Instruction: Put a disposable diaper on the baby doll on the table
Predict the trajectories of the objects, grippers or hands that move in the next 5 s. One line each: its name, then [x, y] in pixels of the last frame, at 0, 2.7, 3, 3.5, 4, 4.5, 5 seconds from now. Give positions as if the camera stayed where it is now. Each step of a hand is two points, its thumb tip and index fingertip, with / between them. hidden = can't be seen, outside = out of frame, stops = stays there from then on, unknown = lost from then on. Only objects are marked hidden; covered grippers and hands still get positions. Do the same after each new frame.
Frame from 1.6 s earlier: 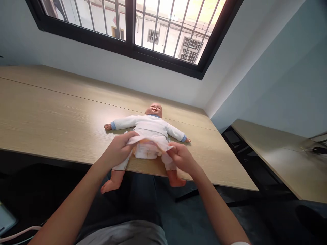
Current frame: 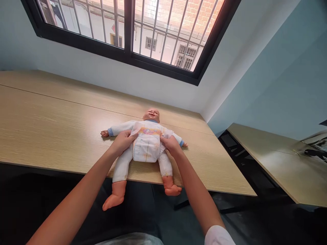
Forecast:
right hand: [159, 137]/[158, 136] [130, 140]/[132, 146] [129, 141]/[132, 147] [131, 142]/[134, 145] [132, 141]/[136, 144] [132, 140]/[136, 143] [134, 146]/[139, 135]

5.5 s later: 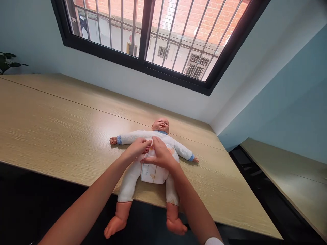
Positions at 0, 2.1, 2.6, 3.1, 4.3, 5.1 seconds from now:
white printed disposable diaper: [155, 164] [156, 165] [146, 167] [146, 168] [142, 166] [144, 164]
left hand: [154, 142]/[150, 147] [177, 153]/[174, 153] [171, 153]/[166, 154] [172, 156]/[167, 158] [170, 157]/[166, 158] [167, 150]/[167, 151]

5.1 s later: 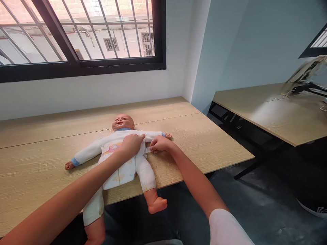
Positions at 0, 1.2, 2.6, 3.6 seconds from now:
left hand: [138, 141]/[140, 141] [143, 152]/[140, 158] [133, 152]/[139, 146] [128, 159]/[132, 147]
right hand: [149, 151]/[151, 151] [150, 150]/[151, 149] [136, 151]/[128, 151] [129, 159]/[127, 151]

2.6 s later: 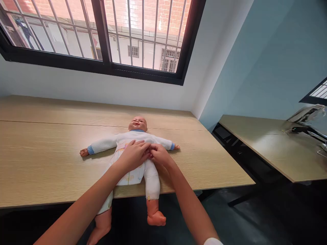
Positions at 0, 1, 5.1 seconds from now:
left hand: [150, 152]/[154, 148] [144, 158]/[147, 148] unknown
right hand: [150, 152]/[143, 150] [145, 158]/[143, 150] [134, 180]/[141, 159]

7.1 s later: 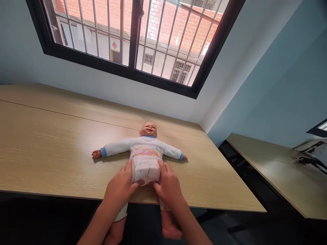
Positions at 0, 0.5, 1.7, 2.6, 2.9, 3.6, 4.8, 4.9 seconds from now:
baby doll in white outfit: [146, 154] [146, 156] [147, 156] [147, 156] [147, 156] [147, 155] outside outside
white printed disposable diaper: [146, 166] [146, 169] [147, 170] [147, 170] [147, 169] [146, 171] outside outside
left hand: [139, 181]/[133, 160] [127, 179]/[135, 160] [131, 222]/[128, 219] [131, 169]/[129, 164] [142, 154]/[136, 155] [141, 151]/[137, 157] outside/[97, 240] outside
right hand: [155, 184]/[158, 162] [161, 181]/[158, 164] [166, 217]/[163, 224] [161, 161]/[161, 158] [155, 155]/[160, 156] [159, 155]/[159, 157] outside outside

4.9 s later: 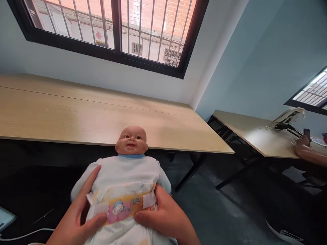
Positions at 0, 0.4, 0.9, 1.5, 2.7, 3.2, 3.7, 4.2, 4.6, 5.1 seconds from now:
baby doll in white outfit: [124, 204] [118, 232] [124, 202] [121, 200] stops
white printed disposable diaper: [122, 221] [115, 239] [121, 224] [120, 223] [119, 225] [119, 224] [119, 224] [118, 223] [119, 223] [116, 223]
right hand: [135, 217]/[137, 183] outside/[132, 210] unknown

